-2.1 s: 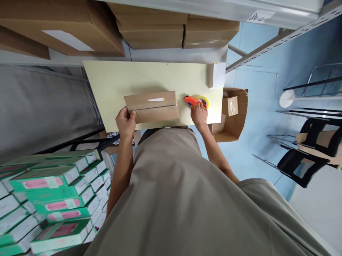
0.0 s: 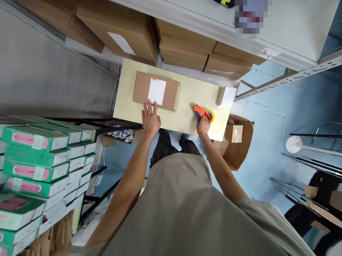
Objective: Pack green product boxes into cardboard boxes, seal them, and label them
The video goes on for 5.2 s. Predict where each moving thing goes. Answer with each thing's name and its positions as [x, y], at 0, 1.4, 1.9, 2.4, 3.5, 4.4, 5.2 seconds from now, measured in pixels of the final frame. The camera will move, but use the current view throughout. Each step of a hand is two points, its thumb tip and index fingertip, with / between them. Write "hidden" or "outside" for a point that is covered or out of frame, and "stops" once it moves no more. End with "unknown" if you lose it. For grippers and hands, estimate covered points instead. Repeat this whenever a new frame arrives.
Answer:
small brown cardboard box with white label: [157, 91] [157, 91] [157, 91] [157, 91] [157, 91] [153, 84] [165, 90]
orange and blue tape dispenser: [204, 114] [185, 131] [186, 135] [185, 137] [195, 115] [190, 119] [207, 124]
left hand: [159, 117]/[155, 101] [175, 128]/[175, 120] [178, 134]/[177, 135] [176, 132]/[176, 133] [158, 108]/[159, 110] [170, 99]/[162, 88] [166, 105]/[161, 97]
right hand: [199, 120]/[201, 116] [183, 141]/[184, 134] [187, 145]/[185, 137] [185, 146]/[190, 142] [191, 120]/[195, 117] [186, 124]/[190, 120] [201, 126]/[204, 126]

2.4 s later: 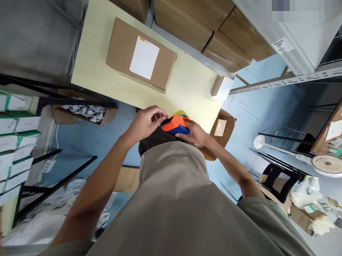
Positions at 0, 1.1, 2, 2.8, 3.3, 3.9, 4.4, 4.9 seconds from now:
small brown cardboard box with white label: [142, 55] [142, 55] [140, 47] [156, 61] [155, 63] [143, 77] stops
orange and blue tape dispenser: [176, 124] [187, 102] [180, 105] [198, 114] [187, 84] [155, 107] [192, 114] [188, 81]
left hand: [168, 117]/[166, 118] [144, 84]/[144, 87] [162, 74]/[151, 58] [156, 82]/[149, 70] [149, 85]/[144, 74] [138, 62]/[133, 58] [140, 60]/[136, 56] [138, 59]/[131, 54]
right hand: [174, 135]/[180, 131] [181, 106]/[186, 104] [176, 111]/[179, 107] [191, 115]/[194, 116] [181, 93]/[184, 90] [154, 114]/[147, 114] [185, 118]/[188, 114] [187, 82]/[186, 88]

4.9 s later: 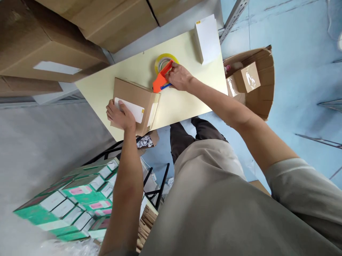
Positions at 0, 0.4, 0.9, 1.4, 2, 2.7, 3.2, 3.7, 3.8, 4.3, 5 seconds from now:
small brown cardboard box with white label: [135, 107] [120, 114] [127, 115] [129, 113] [125, 114] [121, 112] [117, 114] [116, 117] [110, 115] [123, 120] [111, 124]
orange and blue tape dispenser: [165, 73] [157, 119] [184, 97] [166, 97] [176, 82] stops
left hand: [117, 101]/[114, 99] [142, 100]/[131, 96] [154, 110]/[138, 98] [160, 116]/[147, 101] [160, 119]/[148, 104] [152, 125]/[147, 109] [155, 128]/[150, 110] [105, 79]/[114, 85] [92, 94]/[102, 97] [130, 118]/[122, 118] [109, 126]/[121, 123]
right hand: [164, 75]/[171, 80] [161, 125]/[160, 129] [183, 104]/[180, 103] [166, 103]/[166, 104] [169, 88]/[172, 83] [151, 111]/[150, 112] [152, 111]/[152, 113] [156, 115]/[151, 121] [150, 115]/[148, 117] [141, 116]/[162, 107] [147, 118]/[155, 113]

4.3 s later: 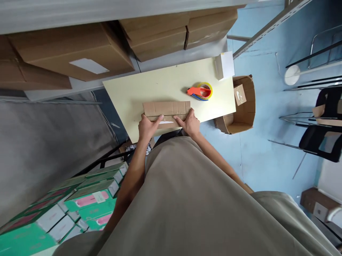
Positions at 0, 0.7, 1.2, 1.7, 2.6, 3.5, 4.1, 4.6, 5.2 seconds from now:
small brown cardboard box with white label: [167, 114] [164, 115] [160, 108] [158, 111] [163, 112] [158, 111] stops
orange and blue tape dispenser: [200, 92] [200, 92] [200, 92] [200, 92] [200, 92] [198, 91] [217, 54] outside outside
left hand: [161, 116]/[150, 117] [144, 121]/[148, 122] [151, 128]/[147, 119] [142, 120]/[142, 117] [147, 117]/[145, 114] [182, 104]/[182, 101] [213, 80]/[207, 80] [175, 50]/[155, 37] [204, 86]/[199, 86]
right hand: [175, 114]/[187, 109] [184, 114]/[183, 112] [178, 116]/[180, 104] unknown

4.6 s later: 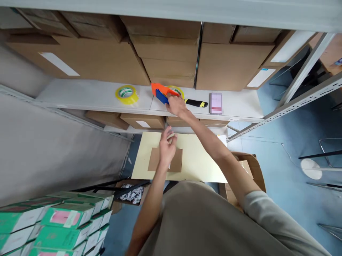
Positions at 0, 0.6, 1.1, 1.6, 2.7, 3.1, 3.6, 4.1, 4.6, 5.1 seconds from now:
orange and blue tape dispenser: [167, 95] [171, 103] stops
white adhesive label with yellow corner mark: hidden hidden [221, 141] [221, 140] [224, 141] [224, 142] [227, 150] [225, 154] [230, 163] [220, 165]
left hand: [176, 133]/[171, 126] [199, 151]/[196, 150] [217, 149]/[215, 146] [219, 150]/[219, 146] [218, 145]/[219, 145] [219, 146]/[219, 146] [217, 147]/[218, 145] [216, 148]/[214, 147] [217, 147]/[215, 146] [217, 159]/[212, 159]
right hand: [166, 103]/[167, 98] [190, 134]/[190, 128] [224, 146]/[225, 147] [225, 144]/[225, 147] [226, 135]/[223, 132] [227, 136]/[224, 138] [229, 154]/[226, 157] [225, 159]/[222, 162] [232, 171]/[228, 173] [225, 157]/[222, 159]

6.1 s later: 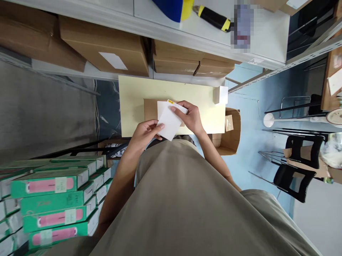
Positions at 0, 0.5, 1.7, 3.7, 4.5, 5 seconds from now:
white adhesive label with yellow corner mark: [172, 120] [166, 110] [169, 110] [169, 120] [163, 113] [173, 124]
left hand: [168, 125]/[164, 126] [152, 124]/[153, 127] [161, 133]/[158, 134] [96, 89]/[89, 96] [155, 114]/[153, 118] [165, 129]/[159, 127]
right hand: [170, 106]/[172, 110] [176, 105]/[179, 111] [183, 107]/[184, 111] [175, 119]/[177, 124] [164, 125]/[165, 127] [175, 125]/[176, 131]

